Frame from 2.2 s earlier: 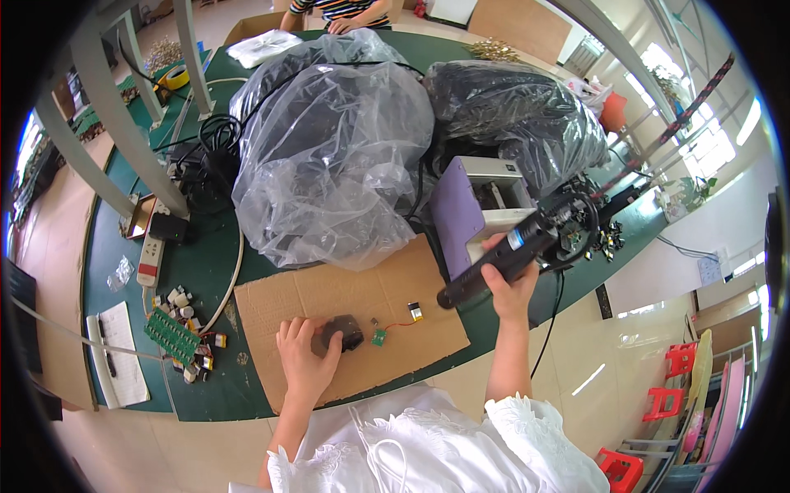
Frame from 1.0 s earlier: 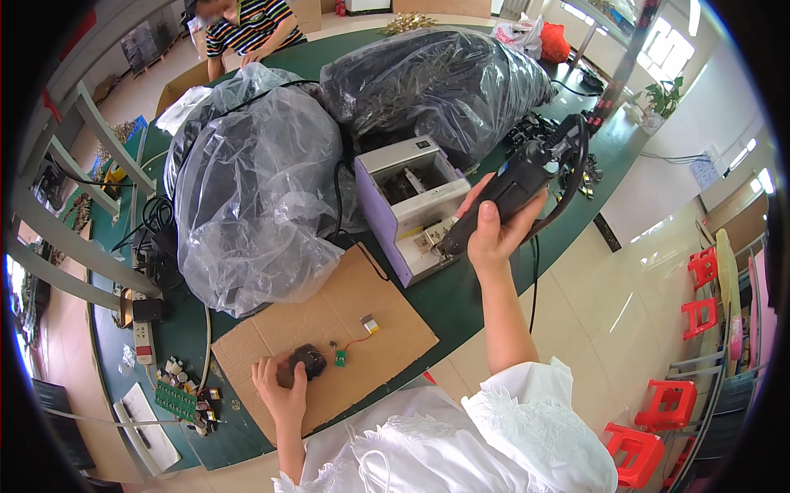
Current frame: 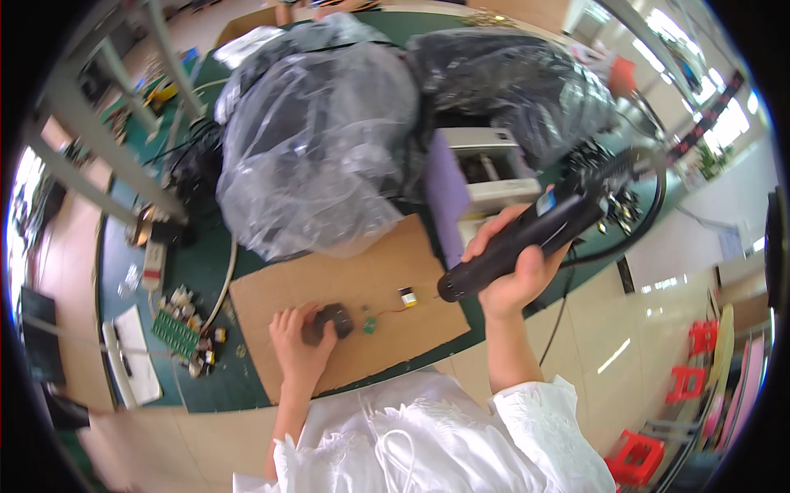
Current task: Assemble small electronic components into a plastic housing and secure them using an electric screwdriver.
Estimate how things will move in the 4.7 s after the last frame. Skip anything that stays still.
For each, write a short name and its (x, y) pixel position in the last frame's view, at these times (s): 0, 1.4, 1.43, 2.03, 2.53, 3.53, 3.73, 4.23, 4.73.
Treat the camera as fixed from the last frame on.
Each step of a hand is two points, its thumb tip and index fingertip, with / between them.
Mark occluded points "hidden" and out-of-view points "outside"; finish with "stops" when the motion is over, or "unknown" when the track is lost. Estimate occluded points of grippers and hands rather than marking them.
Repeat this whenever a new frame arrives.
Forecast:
black electric screwdriver: (531, 237) (356, 302) (355, 302) (327, 334) (337, 329) (597, 239) (580, 234) (572, 220) (572, 198)
left hand: (323, 327)/(313, 313) (340, 327)/(323, 319) (339, 328)/(323, 319) (338, 326)/(335, 309) (342, 321)/(338, 305) (333, 335)/(337, 313) (330, 337)/(334, 315) stops
right hand: (538, 250)/(547, 185) (348, 337)/(378, 235) (347, 337)/(377, 236) (353, 381)/(302, 292) (368, 374)/(316, 303) (612, 253)/(602, 210) (593, 252)/(582, 204) (574, 235)/(566, 193) (561, 208)/(554, 177)

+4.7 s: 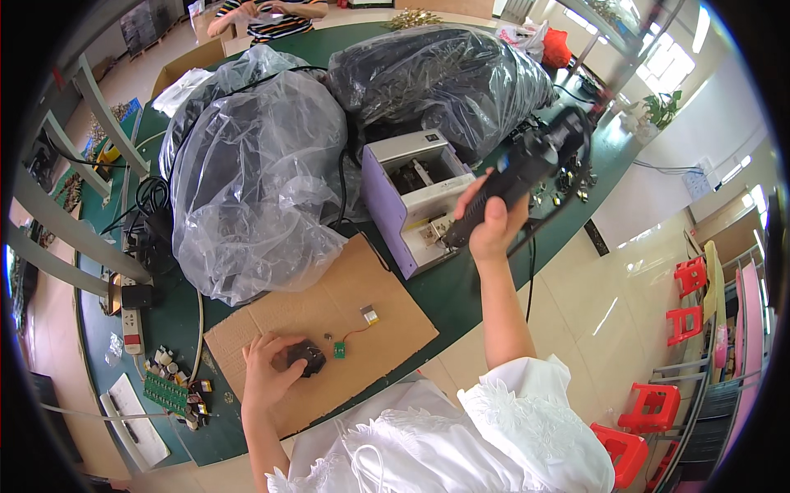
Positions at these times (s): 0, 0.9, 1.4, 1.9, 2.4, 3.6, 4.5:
black electric screwdriver: (509, 185) (338, 306) (326, 314) (313, 315) (309, 329) (383, 233) (404, 230)
black plastic housing with wired board and battery: (305, 359) (327, 359) (329, 358) (329, 357) (331, 357) (327, 355) (448, 357)
left hand: (303, 367)/(301, 344) (328, 364)/(312, 351) (331, 363)/(314, 351) (332, 362)/(313, 350) (334, 362)/(317, 349) (332, 359)/(314, 347) (420, 385)/(400, 340)
right hand: (496, 198)/(487, 167) (354, 350)/(325, 276) (339, 355)/(317, 284) (328, 356)/(304, 287) (339, 368)/(303, 305) (397, 245)/(379, 201) (444, 369)/(439, 331)

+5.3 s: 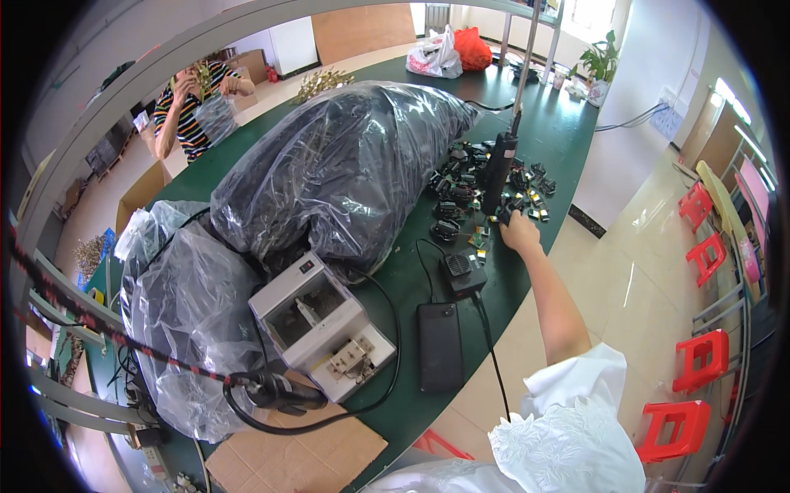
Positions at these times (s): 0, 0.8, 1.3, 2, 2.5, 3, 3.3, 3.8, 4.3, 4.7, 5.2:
small black plastic part: hidden hidden hidden hidden (219, 367) (219, 363) (230, 343) (212, 373) (263, 484) (277, 477) (275, 479)
left hand: (309, 486)/(298, 479) outside/(301, 485) outside unknown
right hand: (501, 226)/(515, 220) (512, 213)/(523, 197) (366, 434)/(351, 429) (216, 386)/(209, 375) (225, 377)/(223, 355) (221, 373)/(216, 346) (223, 347)/(218, 326) (209, 365)/(209, 351) outside/(252, 470) (321, 230)/(315, 220) (327, 246)/(320, 234)

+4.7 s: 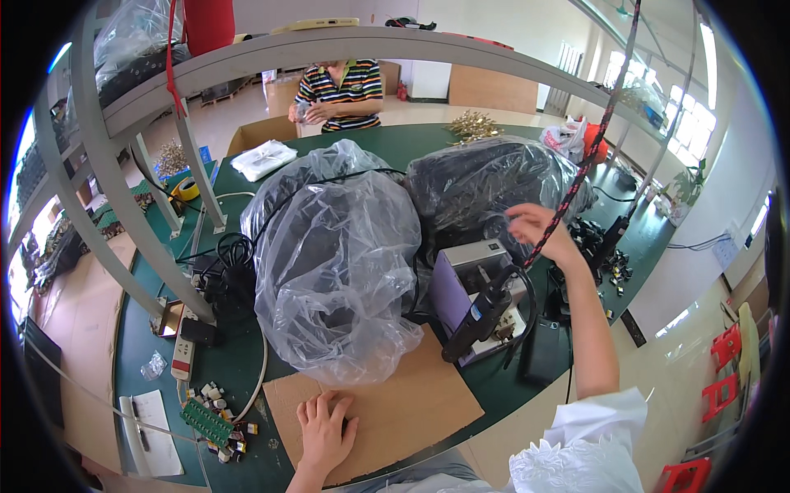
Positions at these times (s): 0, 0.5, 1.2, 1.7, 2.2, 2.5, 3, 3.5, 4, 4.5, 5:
small black plastic part: (344, 425) (342, 426) (345, 425) (344, 424) (328, 424) (319, 423) stops
round black plastic housing: hidden hidden (480, 218) (641, 291) (359, 433) (356, 430) (340, 438) stops
green circuit board strip with batteries: (204, 426) (204, 426) (204, 426) (204, 426) (204, 426) (204, 426) (215, 422) (222, 423) stops
green circuit board strip with batteries: (210, 417) (210, 417) (210, 417) (210, 417) (210, 417) (210, 417) (222, 412) (228, 412) (232, 418) stops
left hand: (357, 422)/(350, 401) (355, 423)/(349, 404) (356, 422)/(350, 403) (357, 418)/(351, 398) (339, 425)/(343, 404) (218, 425)/(197, 410) (198, 408)/(184, 412) (203, 412)/(191, 409) stops
right hand: (518, 225)/(510, 217) (474, 248)/(469, 237) (477, 228)/(480, 218) (640, 286)/(628, 276) (367, 431)/(356, 426) (374, 418)/(362, 409) (237, 407)/(234, 400) (207, 406)/(215, 404) stops

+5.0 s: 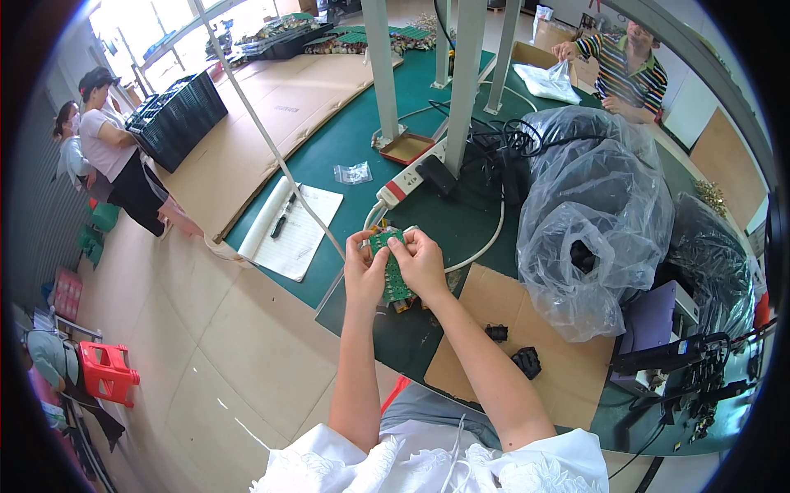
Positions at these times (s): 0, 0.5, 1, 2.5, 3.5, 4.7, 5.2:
green circuit board strip with batteries: (383, 269) (384, 268) (385, 270) (384, 285) (381, 287) (380, 293) (378, 292)
green circuit board strip with batteries: (397, 266) (399, 266) (399, 268) (427, 272) (419, 279) (430, 282) (434, 292)
left hand: (384, 246)/(372, 234) (384, 247)/(379, 239) (389, 246)/(379, 237) (395, 259)/(394, 250) (369, 263)/(369, 253) (374, 264)/(370, 249) (386, 260)/(385, 241)
right hand: (391, 239)/(399, 246) (392, 241)/(401, 249) (394, 242)/(403, 251) (424, 241)/(431, 247) (411, 250)/(423, 251) (432, 239)/(434, 237) (442, 255)/(444, 244)

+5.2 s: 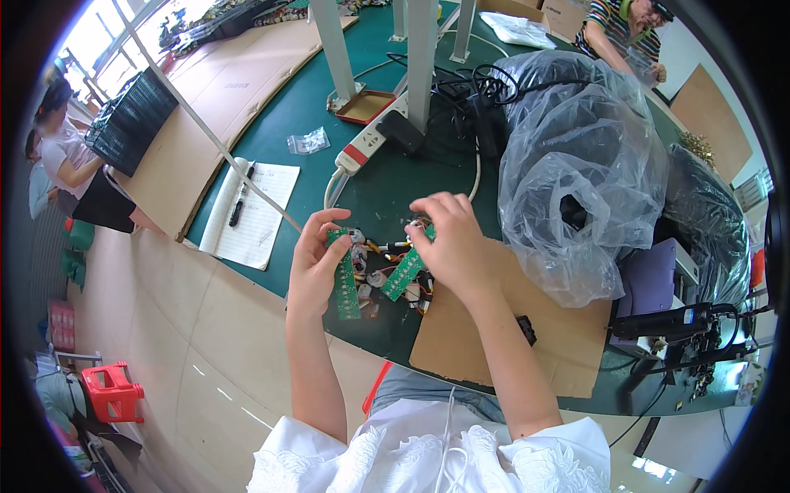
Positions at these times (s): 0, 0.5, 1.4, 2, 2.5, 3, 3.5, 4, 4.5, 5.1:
green circuit board strip with batteries: (344, 274) (347, 276) (350, 281) (353, 280) (355, 277) (338, 270) (303, 219) (328, 228) (352, 231) (352, 231)
green circuit board strip with batteries: (409, 265) (398, 272) (386, 290) (382, 292) (384, 286) (395, 278) (410, 279) (401, 281) (404, 267) (403, 261)
left hand: (350, 236)/(347, 214) (355, 245)/(351, 221) (355, 256)/(352, 230) (356, 262)/(348, 236) (356, 266)/(348, 243) (336, 250)/(325, 231) (315, 196)/(315, 171) (336, 210)/(341, 188) (416, 266)/(402, 266) (412, 261)/(399, 260)
right hand: (413, 222)/(414, 209) (382, 267)/(385, 265) (371, 268)/(374, 268) (372, 266)/(381, 269) (369, 264)/(367, 263) (391, 255)/(390, 255) (417, 253)/(412, 246) (434, 256)/(439, 252) (420, 257)/(426, 254) (416, 247)/(429, 251)

